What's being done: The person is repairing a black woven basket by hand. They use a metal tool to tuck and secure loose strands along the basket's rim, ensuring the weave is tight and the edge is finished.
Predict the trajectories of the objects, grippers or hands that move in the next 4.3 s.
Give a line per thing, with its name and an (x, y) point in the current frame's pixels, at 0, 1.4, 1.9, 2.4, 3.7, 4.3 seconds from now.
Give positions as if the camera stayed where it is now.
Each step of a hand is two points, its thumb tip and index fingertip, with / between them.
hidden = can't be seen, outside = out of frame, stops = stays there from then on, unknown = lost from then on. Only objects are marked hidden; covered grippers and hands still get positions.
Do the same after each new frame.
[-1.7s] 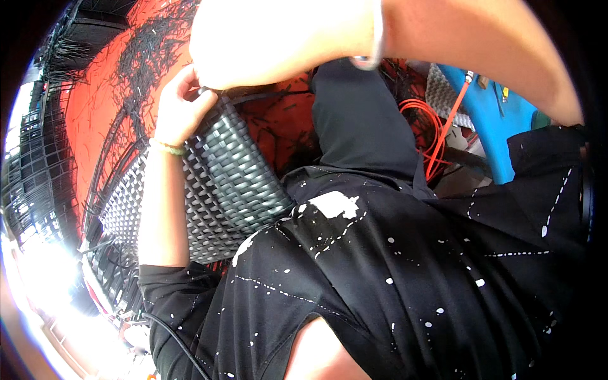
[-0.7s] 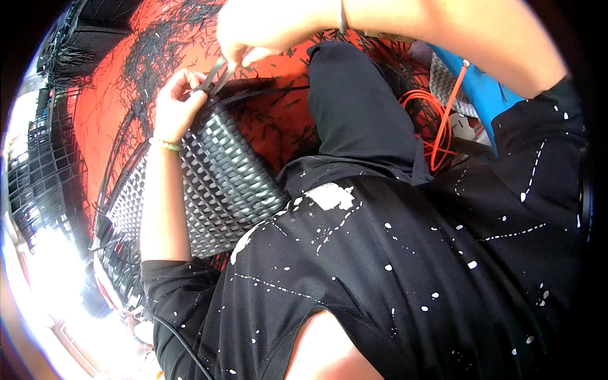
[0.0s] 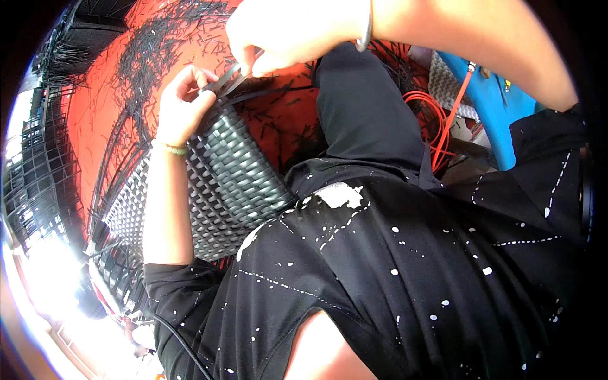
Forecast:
pointed metal weaving tool: (239, 80) (236, 74) (219, 85) (229, 79) (226, 75) (227, 75)
long black weaving strand: (226, 76) (221, 71) (199, 84) (206, 78) stops
left hand: (209, 93)/(201, 90) (200, 95)/(193, 91) (196, 101)/(190, 96) (198, 99)/(191, 95) stops
right hand: (262, 63)/(263, 63) (262, 61)/(251, 57) (248, 61)/(239, 58) (235, 57)/(234, 54) (252, 52)/(253, 46) (239, 46)/(244, 37)

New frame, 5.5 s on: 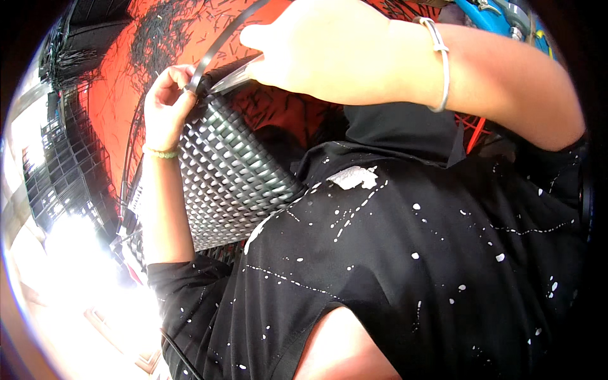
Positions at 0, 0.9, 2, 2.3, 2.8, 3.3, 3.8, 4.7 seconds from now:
black woven basket: (211, 176) (215, 177) (216, 175) (217, 179) (219, 177) (196, 189) (208, 182) (226, 161)
pointed metal weaving tool: (242, 74) (229, 73) (227, 81) (231, 84) (239, 92) (227, 88) (212, 86) (218, 62)
long black weaving strand: (220, 40) (217, 69) (212, 80) (260, 18) (229, 67) (215, 83) (200, 87) (208, 69)
left hand: (194, 90)/(183, 89) (211, 86)/(201, 87) (207, 92)/(198, 90) (208, 95)/(193, 91) (206, 96)/(197, 94) (222, 128)/(191, 125) (287, 162)/(238, 134) (328, 155)/(318, 137)
right hand: (269, 59)/(276, 44) (252, 42)/(269, 27) (247, 57)/(256, 50) (216, 103)/(227, 93) (295, 88)/(302, 74) (259, 80)/(238, 78) (235, 64)/(218, 63) (236, 36)/(214, 48)

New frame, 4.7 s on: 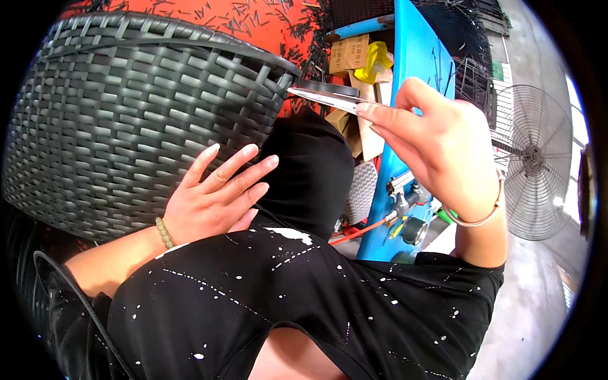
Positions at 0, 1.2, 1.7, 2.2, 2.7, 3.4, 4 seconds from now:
black woven basket: (143, 123) (106, 114) (124, 107) (116, 110) (102, 114) (71, 110) (66, 113)
pointed metal weaving tool: (344, 103) (291, 94) (295, 96) (305, 78) (304, 52) (316, 47) (294, 59)
long black weaving strand: (328, 88) (298, 80) (303, 81) (311, 68) (295, 41) (298, 37) (281, 46)
left hand: (249, 207)/(257, 188) (212, 78)/(219, 55) (185, 57)/(193, 45) (186, 62)/(199, 50) (194, 62)/(204, 52) (204, 61)/(209, 54) (205, 59)/(207, 51)
right hand: (385, 128)/(372, 109) (318, 126)/(315, 112) (310, 130)/(312, 125) (321, 110)/(322, 103) (344, 48)/(344, 39) (342, 62)/(347, 52) (325, 83)/(330, 71)

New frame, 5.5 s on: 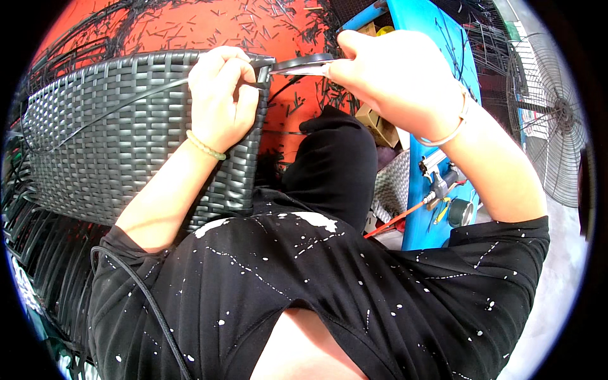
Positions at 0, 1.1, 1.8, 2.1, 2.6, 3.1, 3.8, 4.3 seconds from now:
black woven basket: (143, 138) (138, 134) (133, 141) (134, 140) (134, 140) (143, 144) (154, 141) (156, 143)
pointed metal weaving tool: (315, 69) (302, 80) (309, 75) (300, 73) (317, 72) (288, 95) (283, 76) (278, 78)
long black weaving strand: (304, 60) (300, 71) (301, 67) (290, 63) (289, 58) (276, 72) (275, 62) (274, 64)
left hand: (246, 82)/(247, 80) (238, 81)/(240, 76) (243, 80)/(245, 78) (233, 78)/(239, 74) (233, 72)/(239, 68) (228, 140)/(233, 109) (242, 126)/(235, 70) (231, 112)/(228, 69)
right hand: (345, 80)/(350, 74) (326, 96)/(314, 84) (316, 80)/(331, 77) (303, 61)/(315, 72) (289, 64)/(280, 88) (266, 94)/(251, 93) (263, 66)/(240, 69) (255, 66)/(237, 73)

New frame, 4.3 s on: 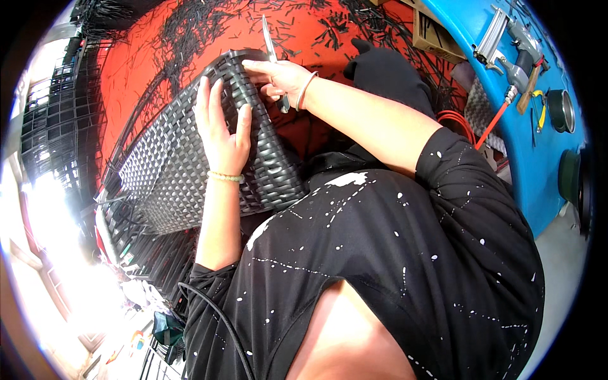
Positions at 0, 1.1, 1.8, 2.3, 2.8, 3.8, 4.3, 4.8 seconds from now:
black woven basket: (199, 154) (208, 154) (216, 147) (222, 147) (222, 148) (204, 157) (182, 177) (206, 167)
pointed metal weaving tool: (273, 57) (285, 67) (292, 67) (292, 68) (291, 67) (285, 68) (277, 72) (284, 101)
left hand: (245, 105)/(218, 82) (250, 119)/(226, 94) (251, 119)/(227, 95) (241, 107)/(225, 88) (241, 107)/(223, 89) (250, 119)/(230, 97) (255, 129)/(225, 104) (203, 173)/(182, 170)
right hand: (245, 63)/(240, 76) (249, 83)/(246, 90) (247, 80)/(245, 92) (242, 80)/(239, 92) (241, 79)/(238, 90) (253, 85)/(249, 84) (278, 66)/(272, 79) (287, 118)/(295, 117)

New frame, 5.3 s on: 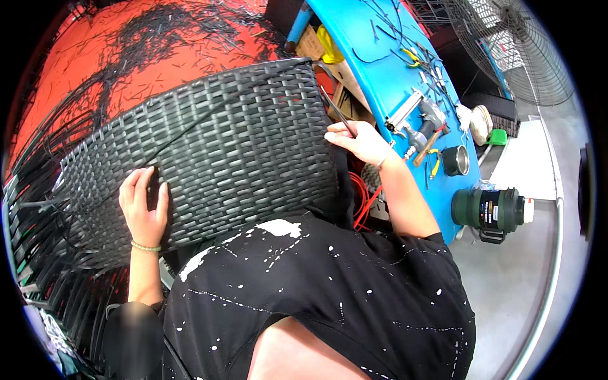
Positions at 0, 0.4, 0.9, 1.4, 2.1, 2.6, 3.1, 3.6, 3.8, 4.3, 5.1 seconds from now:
black woven basket: (214, 161) (218, 152) (215, 152) (215, 152) (215, 152) (215, 152) (215, 152) (215, 152) (215, 152) (215, 152) (228, 145)
pointed metal weaving tool: (344, 121) (386, 100) (417, 92) (411, 88) (401, 81) stops
long black weaving strand: (325, 68) (325, 68) (196, 91) (175, 91) (224, 180) (174, 223) (244, 188) (175, 173) (230, 190) (270, 124) (304, 128)
left hand: (162, 187)/(150, 169) (184, 130)/(177, 109) (142, 131)/(139, 118) (104, 126)/(98, 121) (228, 138)/(225, 94) (133, 89)/(147, 110) (22, 191)/(36, 204) (195, 178)/(202, 211) (153, 149)/(188, 163) (144, 139)/(181, 140) (291, 85)/(285, 86)
right hand: (329, 138)/(328, 133) (386, 114)/(389, 101) (419, 104)/(419, 92) (367, 71)/(370, 59) (250, 285)/(234, 257) (269, 278)/(231, 192) (269, 172)/(266, 151) (239, 235)/(226, 208) (296, 225)/(291, 218) (383, 121)/(383, 108) (299, 78)/(307, 58)

